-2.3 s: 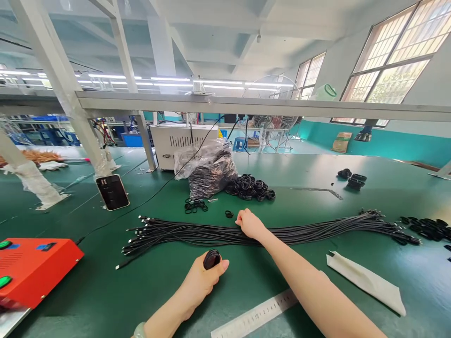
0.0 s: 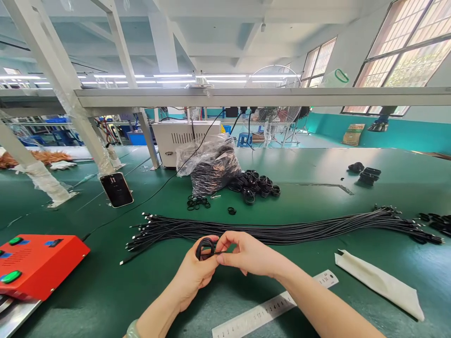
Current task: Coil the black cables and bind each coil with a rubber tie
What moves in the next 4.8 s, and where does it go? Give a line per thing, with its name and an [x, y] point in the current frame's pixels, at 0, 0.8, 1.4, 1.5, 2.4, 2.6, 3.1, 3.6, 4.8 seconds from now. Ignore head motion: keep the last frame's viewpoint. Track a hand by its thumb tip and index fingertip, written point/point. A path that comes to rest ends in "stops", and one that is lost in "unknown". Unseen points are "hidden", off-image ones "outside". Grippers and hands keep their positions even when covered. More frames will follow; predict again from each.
black cable: [205, 250] [215, 256] [218, 258] [217, 258] stops
left hand: [222, 253]/[218, 238] [230, 267]/[221, 235] [232, 269]/[222, 235] [231, 266]/[224, 237] [232, 271]/[224, 236] [231, 269]/[223, 235] [222, 259]/[224, 238] [221, 263]/[223, 234] [225, 273]/[222, 233]
right hand: [218, 260]/[219, 255] [215, 241]/[227, 251] [213, 238]/[229, 255] [213, 238]/[226, 256] [218, 249]/[226, 255] [216, 243]/[229, 254] [215, 278]/[204, 242] [214, 282]/[202, 234] [222, 231]/[230, 237]

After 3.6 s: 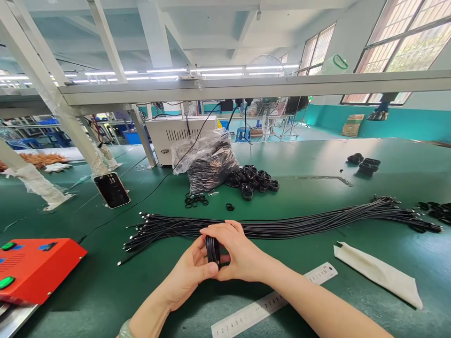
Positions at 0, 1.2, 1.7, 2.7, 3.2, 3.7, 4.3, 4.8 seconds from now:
left hand: [219, 261]/[221, 231] [224, 271]/[219, 231] [222, 266]/[216, 235] [209, 260]/[213, 225] [225, 261]/[217, 227] [223, 258]/[216, 228] [221, 254]/[213, 228] [215, 265]/[212, 235]
right hand: [213, 280]/[199, 233] [219, 229]/[227, 235] [218, 256]/[223, 258] [220, 235]/[222, 245] [212, 240]/[225, 247] [221, 266]/[216, 225] [217, 280]/[209, 224] [223, 253]/[223, 256]

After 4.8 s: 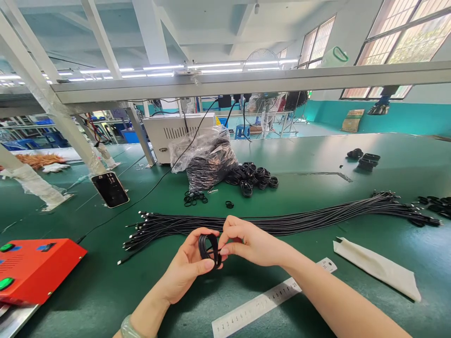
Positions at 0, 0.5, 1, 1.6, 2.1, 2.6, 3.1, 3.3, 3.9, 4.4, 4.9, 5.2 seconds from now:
black cable: [209, 252] [212, 258] [214, 244] [217, 242] [217, 240] [213, 250] [213, 251] [211, 251] [213, 254] [224, 239] [216, 247] [218, 246]
black rubber tie: [214, 252] [214, 255] hidden hidden [218, 238] [218, 235] [216, 241] [216, 243] [213, 250] hidden hidden hidden
left hand: [214, 263]/[211, 233] [214, 272]/[212, 239] [223, 259]/[210, 230] [223, 258]/[212, 229] [209, 241]/[213, 229] [220, 256]/[216, 227] [227, 262]/[221, 234] [227, 263]/[221, 235] [215, 267]/[215, 233] [217, 255]/[214, 222] [224, 259]/[218, 229] [224, 257]/[218, 230]
right hand: [222, 250]/[222, 253] [221, 238]/[222, 240] [214, 242]/[209, 233] [222, 222]/[214, 227] [225, 226]/[214, 223] [222, 237]/[219, 233] [226, 259]/[225, 257] [221, 262]/[221, 263] [227, 234]/[230, 239] [217, 236]/[228, 240] [219, 249]/[221, 251] [224, 248]/[226, 251]

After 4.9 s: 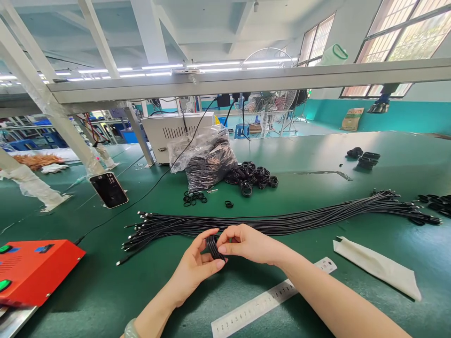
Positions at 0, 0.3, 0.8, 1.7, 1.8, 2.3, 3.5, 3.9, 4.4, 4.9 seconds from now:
black cable: [215, 248] [216, 247] [212, 249] [212, 251] [213, 251] [213, 246] [232, 188] stops
left hand: [224, 259]/[217, 229] [223, 257]/[218, 230] [217, 257]/[213, 230] [212, 259]/[215, 228] [213, 261]/[218, 233] [214, 252]/[217, 233] [202, 235]/[203, 232] [195, 233]/[196, 228] [176, 228]/[179, 218] [172, 228]/[174, 222]
right hand: [218, 249]/[220, 251] [223, 248]/[226, 251] [224, 242]/[227, 246] [215, 281]/[203, 232] [214, 277]/[203, 234] [209, 278]/[207, 235] [244, 191]/[228, 182] [232, 217]/[229, 215] [233, 216]/[229, 220] [231, 210]/[228, 215]

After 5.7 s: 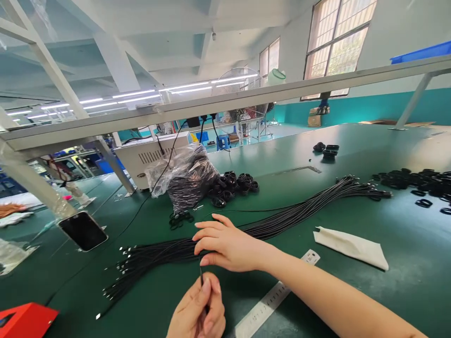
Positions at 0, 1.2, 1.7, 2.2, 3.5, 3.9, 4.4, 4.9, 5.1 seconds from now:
black cable: [202, 277] [202, 274] [216, 243] [201, 311] outside outside outside outside outside
left hand: [210, 277]/[218, 291] [189, 281]/[178, 243] [202, 318]/[202, 252] [182, 272]/[180, 238] [200, 327]/[215, 317] outside [185, 331]/[188, 289] outside outside/[180, 331]
right hand: [201, 264]/[197, 258] [200, 281]/[208, 299] [206, 269]/[204, 280] [207, 316]/[216, 314] outside outside outside outside outside

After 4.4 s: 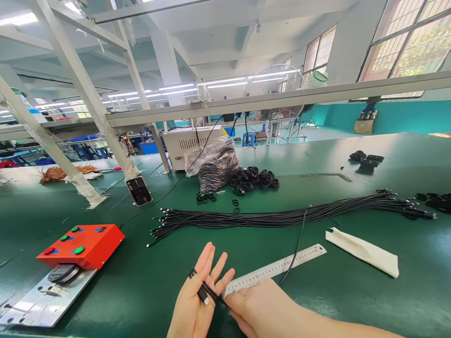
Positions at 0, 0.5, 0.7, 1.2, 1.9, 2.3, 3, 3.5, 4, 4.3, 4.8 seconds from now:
black cable: [210, 292] [216, 322] [182, 320] [210, 301] [187, 288] [212, 301] [217, 275] [223, 255] [235, 242] [235, 242] [228, 253]
left hand: [207, 261]/[210, 239] [217, 270]/[252, 282] [186, 269]/[207, 254] [212, 270]/[222, 262] [178, 258]/[190, 240] [214, 272]/[228, 278] [224, 248]/[237, 246] [239, 253]/[242, 231] [223, 234]/[239, 230] [231, 234]/[231, 225] [229, 231]/[239, 242]
right hand: [240, 312]/[233, 312] [220, 266]/[219, 268] [222, 288]/[213, 290] [244, 303]/[246, 308] [240, 306]/[251, 320] [221, 266]/[227, 273] [241, 253]/[221, 284] [219, 280]/[221, 285] [228, 244]/[231, 248] [225, 248]/[230, 245] [231, 262]/[231, 258]

